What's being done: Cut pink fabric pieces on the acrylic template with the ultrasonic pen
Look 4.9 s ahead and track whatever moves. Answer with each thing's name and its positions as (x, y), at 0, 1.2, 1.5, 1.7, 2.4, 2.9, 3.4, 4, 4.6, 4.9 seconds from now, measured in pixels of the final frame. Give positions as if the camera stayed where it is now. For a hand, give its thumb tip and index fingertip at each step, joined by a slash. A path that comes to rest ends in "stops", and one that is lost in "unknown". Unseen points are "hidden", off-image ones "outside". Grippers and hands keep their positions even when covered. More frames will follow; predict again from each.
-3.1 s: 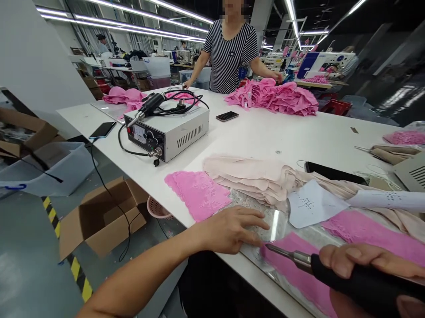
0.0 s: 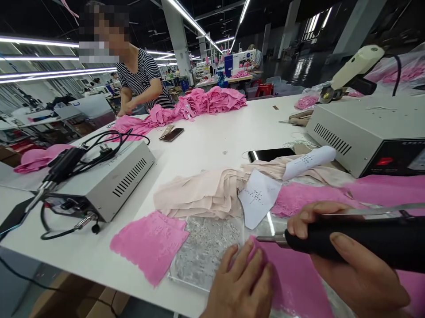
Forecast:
black ultrasonic cutting pen: (352, 238) (335, 242) (319, 247) (314, 247) (304, 258) (301, 266) (391, 256) outside outside outside
left hand: (269, 279)/(273, 267) (260, 295)/(259, 276) (240, 301)/(244, 283) (241, 302)/(246, 286) (234, 311)/(240, 295) (233, 315)/(240, 296) (233, 304)/(248, 293) (318, 279)/(325, 264) (314, 281)/(324, 266) (313, 279)/(324, 268)
right hand: (331, 229)/(323, 217) (315, 230)/(316, 226) (313, 239)/(313, 233) (311, 237)/(308, 234) (309, 249)/(308, 242) (307, 263)/(303, 251) (361, 239)/(356, 232) outside outside outside

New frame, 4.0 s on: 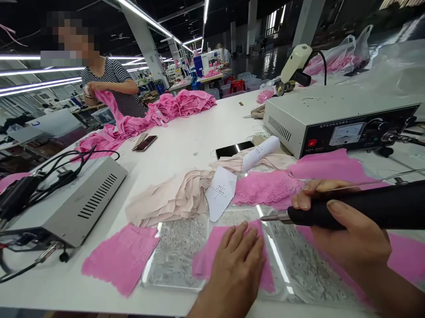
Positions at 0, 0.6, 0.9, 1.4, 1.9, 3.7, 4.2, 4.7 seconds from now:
black ultrasonic cutting pen: (352, 208) (346, 209) (347, 208) (343, 207) (346, 208) hidden (315, 227) (299, 224)
left hand: (259, 254)/(264, 240) (258, 256)/(266, 242) (258, 254)/(266, 243) (260, 255)/(266, 243) (259, 256)/(267, 242) (266, 260)/(266, 244) (213, 256)/(223, 241) (215, 260)/(222, 242)
right hand: (323, 200)/(324, 194) (319, 201)/(318, 195) (320, 201)/(318, 194) (317, 201)/(314, 195) (322, 203)/(318, 200) unknown

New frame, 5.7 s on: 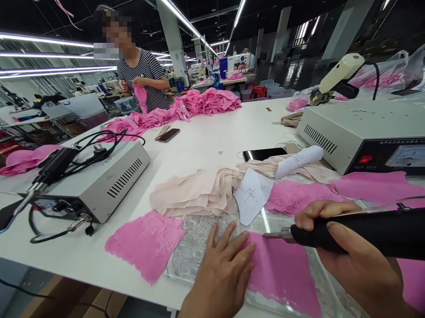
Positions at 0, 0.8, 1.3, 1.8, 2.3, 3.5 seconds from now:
black ultrasonic cutting pen: (355, 232) outside outside outside outside outside
left hand: (249, 262)/(256, 246) outside outside/(422, 304) outside outside outside
right hand: (320, 222)/(329, 220) outside outside outside outside outside

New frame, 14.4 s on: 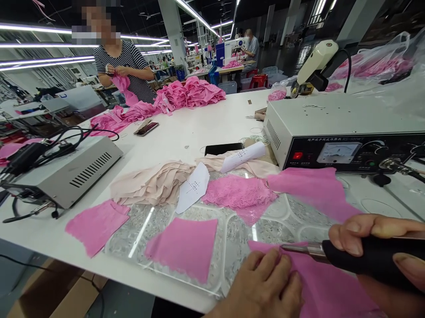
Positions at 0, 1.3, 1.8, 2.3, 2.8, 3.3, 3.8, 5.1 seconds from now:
black ultrasonic cutting pen: (372, 259) hidden hidden hidden hidden hidden hidden (385, 271)
pink lace-edged fabric piece: (186, 247) (186, 247) (186, 247) (186, 247) (186, 247) (190, 254) (125, 220) (92, 229)
pink lace-edged fabric piece: (325, 287) (325, 287) (232, 255) (188, 240) (184, 247) (191, 245) (125, 212) (92, 225)

